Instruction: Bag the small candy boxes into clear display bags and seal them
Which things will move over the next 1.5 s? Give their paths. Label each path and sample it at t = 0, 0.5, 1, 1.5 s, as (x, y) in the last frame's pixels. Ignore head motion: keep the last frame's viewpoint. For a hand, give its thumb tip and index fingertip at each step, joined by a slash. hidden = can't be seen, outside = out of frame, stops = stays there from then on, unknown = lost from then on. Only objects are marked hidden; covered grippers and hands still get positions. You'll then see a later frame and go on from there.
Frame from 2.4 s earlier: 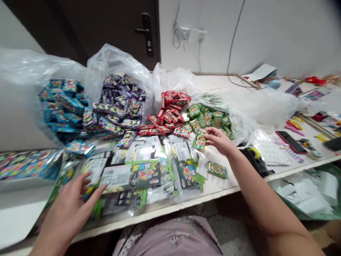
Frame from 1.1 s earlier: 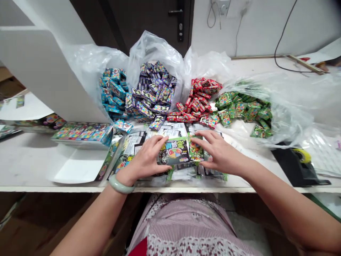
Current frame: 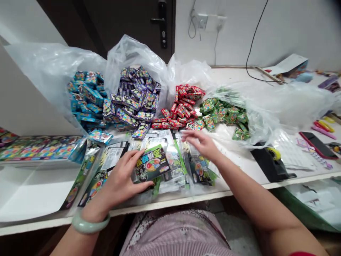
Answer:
small red candy box: (195, 125) (193, 126) (189, 147) (177, 164)
left hand: (150, 179)/(145, 151) (146, 175)/(140, 149) (146, 179)/(139, 151) (149, 186)/(144, 154)
right hand: (186, 140)/(180, 135) (192, 130)/(195, 126) (189, 140)/(188, 131) (183, 174)/(170, 154)

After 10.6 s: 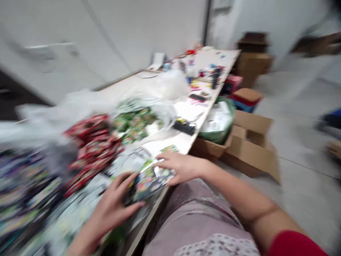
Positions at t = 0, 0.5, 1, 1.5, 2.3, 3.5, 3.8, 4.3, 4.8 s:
clear display bag with black and green card: (147, 182) (123, 210) (106, 229) outside outside (89, 251) (88, 247) outside outside
small purple candy box: (163, 173) (146, 192) hidden hidden hidden hidden hidden hidden hidden
small blue candy box: hidden outside outside outside outside (110, 220) (98, 221) hidden hidden
left hand: (146, 199)/(143, 173) (125, 237)/(114, 199) (115, 254)/(91, 223) outside outside outside/(70, 252) outside/(71, 249) outside outside/(89, 251)
right hand: (164, 188)/(151, 170) (155, 198)/(129, 191) (130, 233)/(103, 198) (84, 243)/(76, 240) outside (127, 221)/(88, 228) (113, 248)/(70, 229) (101, 225)/(91, 207) (123, 223)/(114, 219)

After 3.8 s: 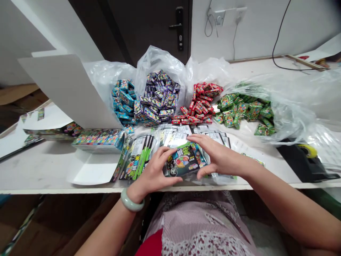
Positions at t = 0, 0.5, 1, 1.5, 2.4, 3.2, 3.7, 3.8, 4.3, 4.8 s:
clear display bag with black and green card: (184, 160) (188, 174) (192, 190) (194, 188) (189, 191) (195, 182) (199, 183) (200, 183) (194, 187) (194, 188)
left hand: (180, 179)/(177, 151) (178, 165)/(172, 146) (183, 177)/(180, 161) (183, 167)/(183, 166) (180, 174)/(180, 173) (183, 163)/(185, 163) (188, 163)/(190, 162) (192, 164)/(193, 162) (191, 165)/(191, 166) (196, 182)/(192, 167)
right hand: (196, 179)/(187, 142) (200, 159)/(201, 142) (204, 171)/(200, 162) (200, 171)/(203, 169) (199, 175)/(197, 174) (256, 143)/(251, 141) (253, 146)/(253, 148) (239, 151)/(239, 152) (196, 161)/(198, 163) (193, 165)/(198, 168)

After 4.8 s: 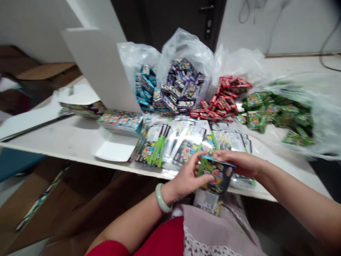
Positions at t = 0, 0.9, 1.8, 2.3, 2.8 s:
clear display bag with black and green card: (213, 183) (118, 120) hidden hidden hidden
clear display bag with black and green card: (189, 144) (189, 144) (210, 140) (203, 145) (218, 143)
left hand: (216, 178)/(212, 163) (131, 128)/(132, 118) (200, 145)/(204, 133) (196, 137)/(198, 135) (202, 161)/(201, 152)
right hand: (214, 160)/(218, 164) (198, 143)/(196, 143) (218, 138)/(213, 139) (214, 153)/(210, 134) (218, 145)/(220, 141)

